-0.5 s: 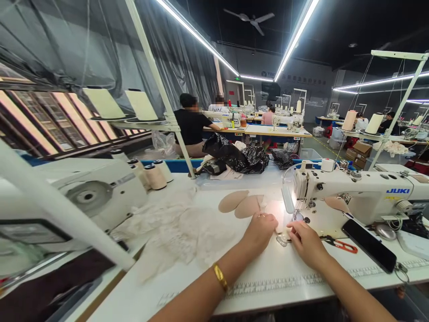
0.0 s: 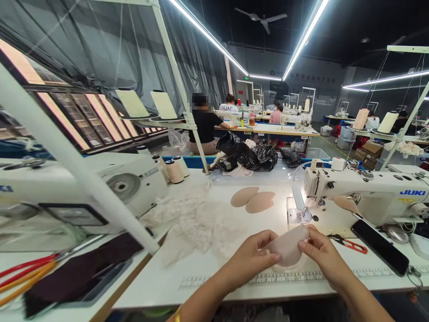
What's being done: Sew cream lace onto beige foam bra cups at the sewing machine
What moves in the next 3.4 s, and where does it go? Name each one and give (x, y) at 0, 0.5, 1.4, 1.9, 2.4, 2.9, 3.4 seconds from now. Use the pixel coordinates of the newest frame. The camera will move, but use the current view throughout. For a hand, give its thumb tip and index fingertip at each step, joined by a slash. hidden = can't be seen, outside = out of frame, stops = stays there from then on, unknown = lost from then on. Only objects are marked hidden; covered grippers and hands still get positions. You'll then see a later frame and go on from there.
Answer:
beige foam bra cup: (288, 246) (307, 263) (306, 293) (297, 261) (301, 265) (303, 265) (285, 258)
cream lace piece: hidden (295, 293) (288, 318) (276, 245) (277, 246) (278, 249) (258, 242)
left hand: (284, 254)/(278, 253) (295, 260)/(291, 263) (301, 275)/(296, 262) (290, 256)/(297, 233) (291, 239)/(286, 223) (293, 243)/(285, 225) (277, 233)/(272, 221)
right hand: (299, 241)/(295, 243) (315, 248)/(306, 240) (309, 286)/(306, 268) (303, 252)/(297, 241) (324, 252)/(320, 250) (326, 252)/(324, 262) (334, 259)/(334, 270)

